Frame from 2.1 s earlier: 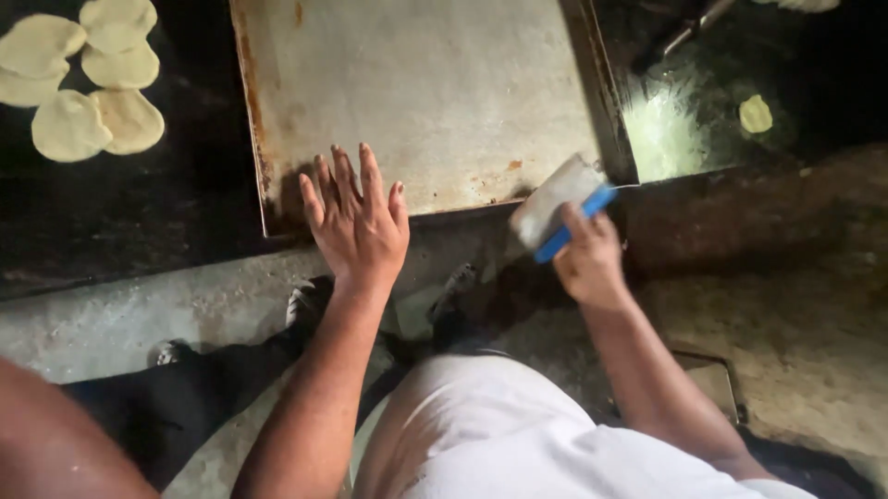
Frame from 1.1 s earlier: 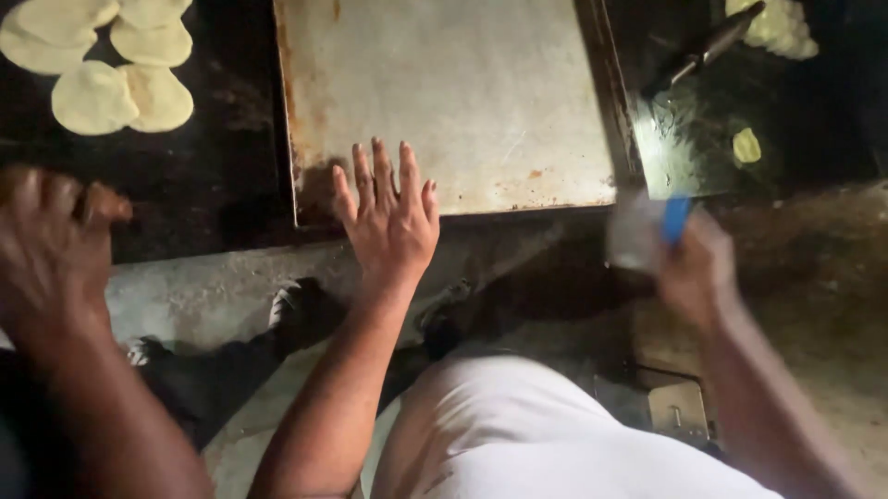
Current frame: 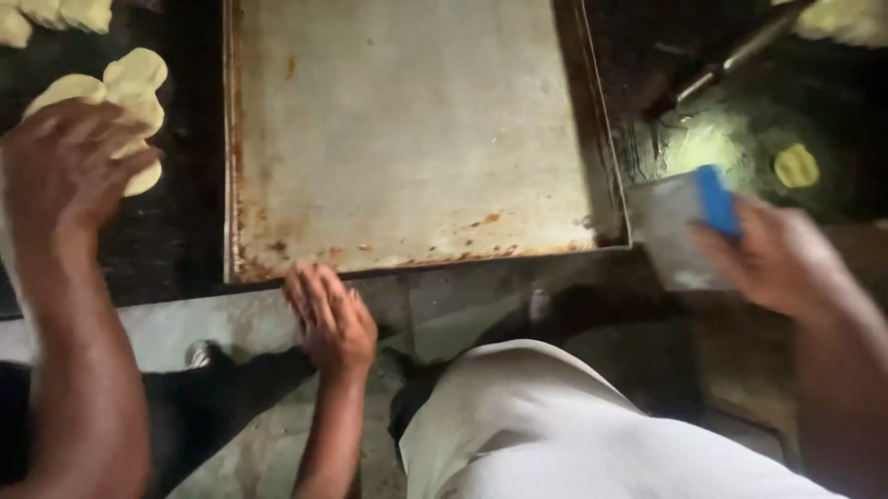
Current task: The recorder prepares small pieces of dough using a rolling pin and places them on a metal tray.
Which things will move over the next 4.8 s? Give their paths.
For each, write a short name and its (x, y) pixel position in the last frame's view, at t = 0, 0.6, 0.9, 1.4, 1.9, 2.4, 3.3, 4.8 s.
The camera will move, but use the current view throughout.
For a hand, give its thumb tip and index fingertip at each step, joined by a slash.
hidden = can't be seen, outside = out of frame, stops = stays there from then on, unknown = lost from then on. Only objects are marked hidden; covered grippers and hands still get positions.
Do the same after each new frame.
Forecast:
large metal baking tray: (413, 125) (430, 92) (419, 51) (512, 182) outside outside (382, 287) (455, 41)
blue-handled dough scraper: (683, 229) (823, 207) (810, 197) (616, 236) (319, 297) (426, 383) (780, 105) (779, 155)
left hand: (355, 291)/(328, 264) (490, 243)/(485, 255) (466, 201)/(442, 197) (577, 422)/(463, 387) outside outside outside (573, 184)/(527, 149)
right hand: (706, 239)/(712, 221) (755, 205)/(754, 201) (747, 184)/(742, 177) unknown

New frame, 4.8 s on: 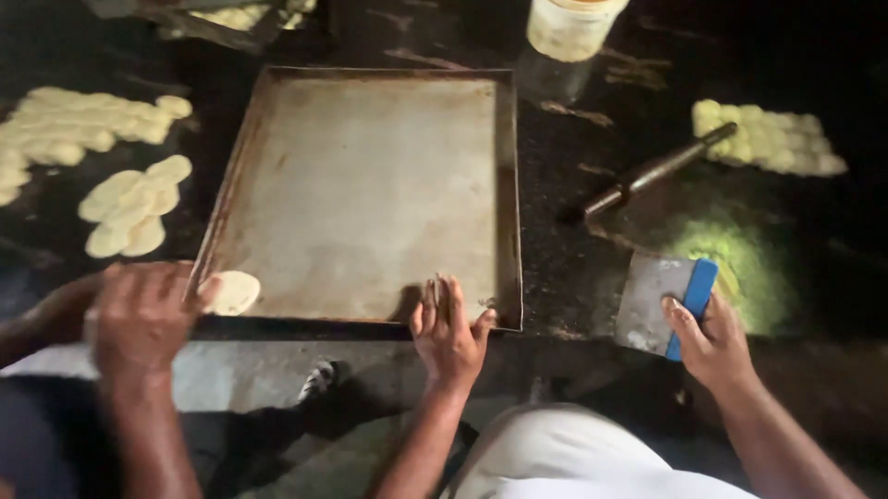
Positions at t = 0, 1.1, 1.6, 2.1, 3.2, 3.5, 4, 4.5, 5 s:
large metal baking tray: (377, 191) (386, 248) stops
blue-handled dough scraper: (663, 305) (834, 390) outside outside stops
dark wooden rolling pin: (660, 169) (660, 169) (660, 169) (660, 169) (660, 169) (660, 169) (851, 332) (865, 349) (838, 399)
left hand: (491, 312)/(450, 277) (414, 448)/(390, 429) (420, 456)/(395, 445) (409, 478)/(388, 467) outside (798, 342)/(784, 320) (692, 339)/(662, 304) (717, 317)/(681, 284) (667, 400)/(688, 353)
right hand: (672, 306)/(676, 310) (851, 374)/(817, 354) outside (843, 404)/(874, 403) outside outside outside (830, 272)/(822, 274) (864, 359)/(876, 324)

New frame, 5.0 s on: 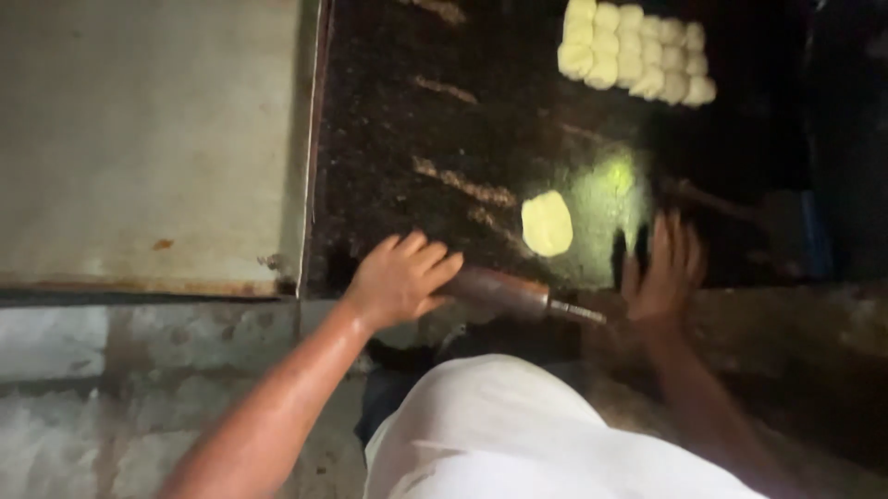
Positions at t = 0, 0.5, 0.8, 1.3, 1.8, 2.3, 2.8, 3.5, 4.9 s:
dark wooden rolling pin: (493, 290) (473, 284) (487, 283) (480, 280) (472, 277) (474, 255) (462, 210) (530, 211) (478, 287)
small dough piece: (547, 223) (544, 213) (566, 235) (260, 260) stops
small dough piece: (574, 60) (574, 60) (574, 60) (574, 60) (574, 60) (567, 15) (551, 239) (269, 204) (269, 204)
left hand: (444, 307)/(461, 260) (445, 291)/(456, 260) (460, 284)/(466, 256) (410, 231)/(443, 226) (458, 282)/(468, 263) (442, 264)/(451, 231) (441, 248)/(416, 212) (505, 215)/(491, 175) (456, 288)/(462, 265)
right hand: (629, 260)/(641, 227) (552, 206)/(553, 180) (575, 226)/(579, 206) (314, 248)/(314, 215) (398, 176)/(394, 171) (587, 28)/(582, 5) (570, 257)/(564, 213) (644, 188)/(641, 190) (467, 145)/(462, 130)

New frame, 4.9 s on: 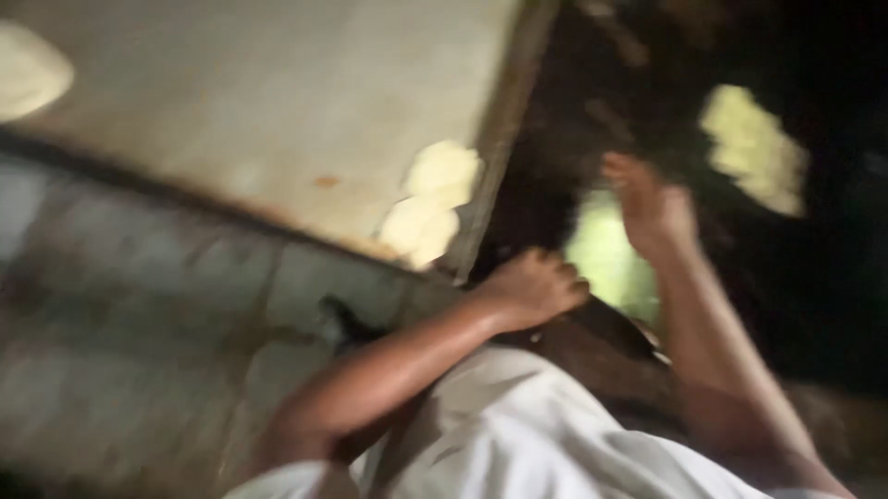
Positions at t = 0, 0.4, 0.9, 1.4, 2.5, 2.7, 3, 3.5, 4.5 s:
dark wooden rolling pin: (597, 316) (624, 292) (612, 226) (656, 266) (598, 281) (594, 286) (591, 285) (609, 228) (645, 261)
small dough piece: hidden (758, 151) (681, 290) (662, 295) (520, 106) (486, 106) stops
small dough piece: hidden hidden (853, 146) (853, 146) hidden hidden hidden (808, 203) (501, 62)
left hand: (563, 307)/(578, 288) (575, 299)/(601, 257) (571, 251)/(575, 209) (649, 264)/(644, 223) (567, 281)/(585, 261) (568, 274)/(584, 263) (563, 272)/(580, 256) (574, 252)/(577, 204) (632, 261)/(635, 218)
right hand: (620, 181)/(614, 165) (759, 161)/(774, 139) (630, 326)/(679, 279) (741, 284)/(737, 275) (565, 119)/(557, 93) (539, 121)/(530, 102) (682, 125)/(682, 96) (778, 218)/(818, 198) (730, 266)/(725, 262)

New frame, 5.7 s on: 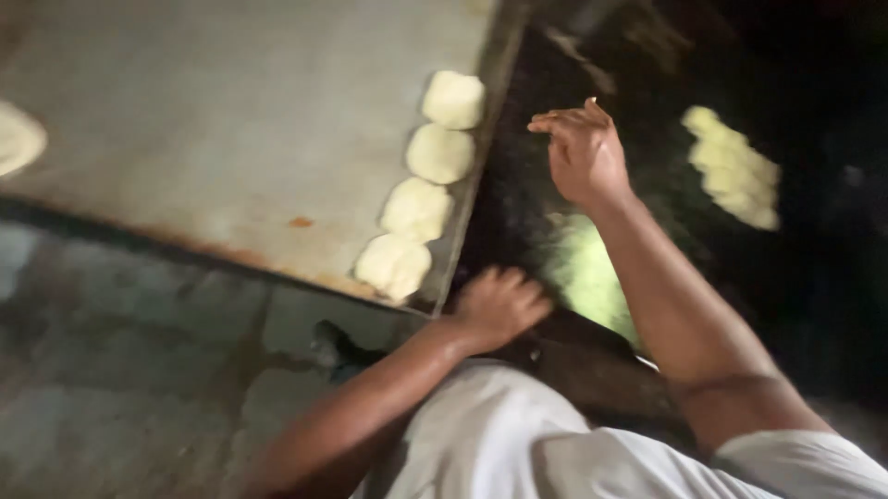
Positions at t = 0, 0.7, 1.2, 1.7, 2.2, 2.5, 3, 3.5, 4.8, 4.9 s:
dark wooden rolling pin: (576, 333) (581, 259) (602, 306) (606, 320) (588, 335) (587, 329) (585, 324) (574, 256) (585, 338) (572, 331)
small dough piece: (699, 121) (679, 315) (778, 370) (778, 370) (666, 313) (542, 56) (482, 61) stops
small dough piece: hidden hidden hidden hidden hidden hidden hidden (708, 287) (629, 310) (632, 316)
left hand: (535, 314)/(548, 303) (542, 283)/(539, 241) (568, 317)/(576, 271) (571, 335)/(595, 292) (542, 339)/(568, 303) (540, 316)/(555, 301) (541, 313)/(557, 292) (541, 279)/(539, 235) (538, 337)/(570, 298) (522, 337)/(551, 297)
right hand: (570, 134)/(548, 122) (670, 313)/(681, 289) (666, 350)/(662, 332) (694, 332)/(688, 323) (647, 285)/(654, 278) (559, 77)/(550, 51) (673, 160)/(669, 126) (696, 281)/(724, 254) (643, 315)/(649, 303) (642, 316)/(642, 308)

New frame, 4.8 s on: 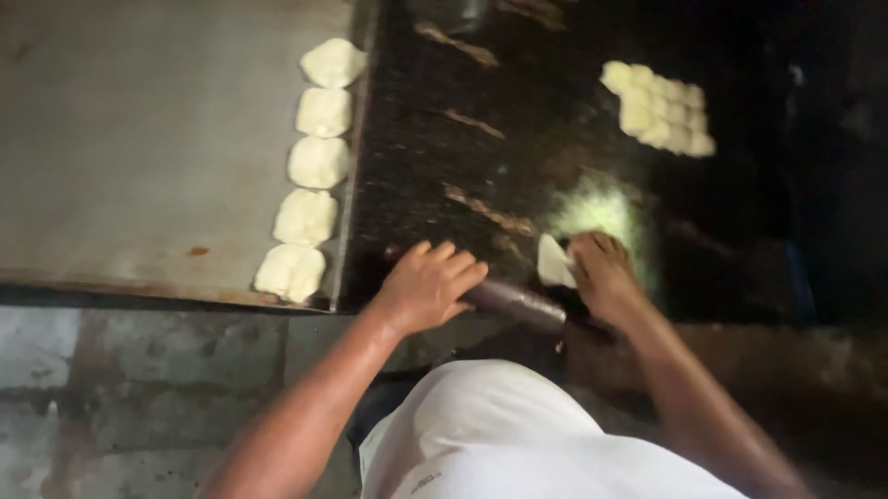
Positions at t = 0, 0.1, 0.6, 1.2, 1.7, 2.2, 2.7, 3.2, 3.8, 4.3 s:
dark wooden rolling pin: (511, 299) (494, 296) (487, 289) (487, 278) (471, 230) (537, 278) (538, 295) (507, 291) (498, 317) (491, 310)
small dough piece: (555, 261) (563, 266) outside (338, 18) stops
small dough piece: (616, 76) (616, 76) (616, 76) (631, 44) (563, 276) (558, 282) (559, 263) (457, 250) (223, 268) (223, 268)
left hand: (467, 310)/(484, 264) (450, 314)/(463, 267) (450, 297)/(453, 268) (445, 293)/(449, 249) (446, 261)/(426, 221) (502, 287)/(500, 242) (493, 303)/(514, 262) (466, 297)/(473, 259) (442, 292)/(445, 280) (456, 328)/(460, 280)
right hand: (576, 262)/(575, 249) (577, 264)/(575, 256) (353, 4)/outside (610, 51)/(607, 13) (562, 307)/(583, 246) (629, 272)/(629, 271) (578, 265)/(577, 232) (477, 215)/(469, 197) (274, 284)/(222, 259) (587, 152)/(574, 127)

